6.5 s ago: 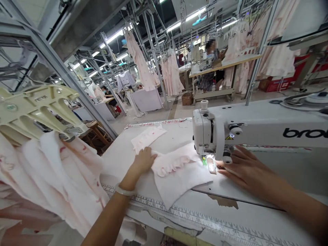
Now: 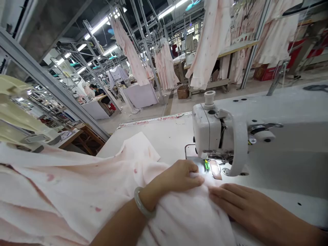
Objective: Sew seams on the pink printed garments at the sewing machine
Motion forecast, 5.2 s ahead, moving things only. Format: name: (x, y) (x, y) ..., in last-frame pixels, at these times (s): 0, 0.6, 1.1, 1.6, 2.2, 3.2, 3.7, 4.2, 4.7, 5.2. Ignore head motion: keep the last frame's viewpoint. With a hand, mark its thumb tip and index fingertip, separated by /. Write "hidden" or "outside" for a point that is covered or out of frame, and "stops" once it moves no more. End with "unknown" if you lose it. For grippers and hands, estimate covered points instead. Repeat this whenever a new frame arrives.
large pink printed garment panel: (123, 191) (125, 194) (125, 195) (126, 193) (127, 191) (123, 202) (127, 200) (125, 189) (128, 193) (127, 192)
left hand: (204, 181)/(189, 178) (205, 180)/(191, 176) (202, 177)/(199, 177) (202, 175)/(199, 176) (200, 167)/(200, 168) (184, 182)/(188, 185) (208, 216)/(221, 203) (205, 198)/(214, 186) (211, 229)/(215, 194) (193, 171)/(194, 175)
right hand: (231, 205)/(210, 200) (229, 200)/(210, 193) (222, 198)/(206, 185) (224, 195)/(212, 191) (222, 188)/(206, 178) unknown

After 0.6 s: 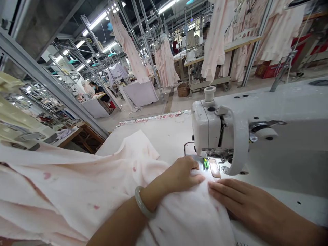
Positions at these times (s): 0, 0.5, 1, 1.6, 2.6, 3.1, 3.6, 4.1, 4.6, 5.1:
large pink printed garment panel: (123, 191) (123, 192) (125, 190) (126, 188) (121, 199) (125, 197) (124, 187) (126, 191) (125, 189) (125, 188)
left hand: (204, 178)/(190, 174) (201, 175)/(198, 175) (201, 173)/(198, 173) (199, 164)/(199, 165) (182, 180)/(186, 183) (206, 214)/(219, 200) (203, 195)/(213, 184) (209, 226)/(214, 192) (192, 169)/(193, 173) (208, 184)/(193, 178)
right hand: (228, 198)/(208, 191) (221, 196)/(205, 182) (223, 193)/(210, 189) (221, 186)/(205, 175) unknown

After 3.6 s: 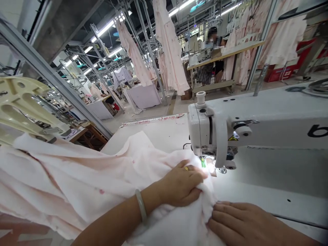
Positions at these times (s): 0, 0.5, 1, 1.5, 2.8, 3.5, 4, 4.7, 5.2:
large pink printed garment panel: (126, 181) (127, 183) (127, 182) (127, 182) (124, 183) (127, 181) (125, 178) (131, 177) (132, 181)
left hand: (199, 191)/(208, 181) (202, 219)/(208, 188) (188, 167)/(189, 170) (203, 181)/(189, 175) (199, 176)/(198, 176) (204, 199)/(202, 195) (202, 188)/(201, 184) (201, 173)/(196, 175) (202, 189)/(207, 184)

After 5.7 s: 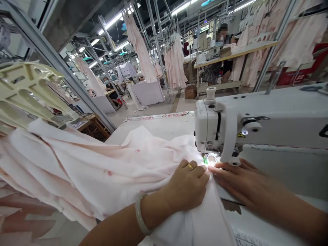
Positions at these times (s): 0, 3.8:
large pink printed garment panel: (131, 167) (131, 178)
left hand: (203, 183)/(205, 177) (188, 195)/(191, 192)
right hand: (221, 180)/(205, 170) outside

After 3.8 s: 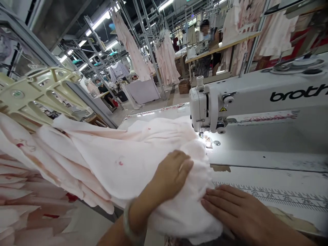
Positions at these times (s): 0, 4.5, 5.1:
large pink printed garment panel: (143, 157) (151, 145) (148, 144)
left hand: (190, 161)/(193, 161) (199, 150)/(205, 148) (195, 147)/(198, 148)
right hand: (222, 208)/(203, 203) (218, 172)/(209, 179) (214, 163)/(203, 167)

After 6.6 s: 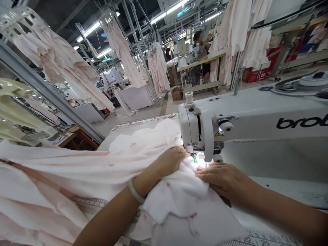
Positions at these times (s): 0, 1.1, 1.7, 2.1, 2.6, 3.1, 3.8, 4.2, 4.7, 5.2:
large pink printed garment panel: (131, 164) (128, 164) (128, 163) (130, 164) (130, 163) (130, 162) (130, 155) (130, 155) (129, 157) (131, 159)
pink ruffled bodice piece: (200, 219) (190, 211) (193, 215) (203, 222) (203, 223) (196, 217) (191, 196) (192, 192) (192, 193) (197, 193)
left hand: (178, 158)/(188, 161) (189, 163)/(181, 173) (193, 171)/(191, 179) (204, 187)/(200, 184) (197, 191)/(206, 185) (195, 186)/(200, 183) (194, 171)/(196, 170) (193, 170)/(193, 169) (191, 166)/(191, 167) (185, 172)/(185, 178)
right hand: (202, 177)/(200, 188) (204, 176)/(200, 181) (222, 185)/(211, 194) (218, 191)/(224, 201) (219, 190)/(223, 203) (210, 183)/(198, 176) (210, 177)/(196, 168) (209, 176)/(197, 165) (208, 187)/(193, 177) (213, 204)/(205, 207)

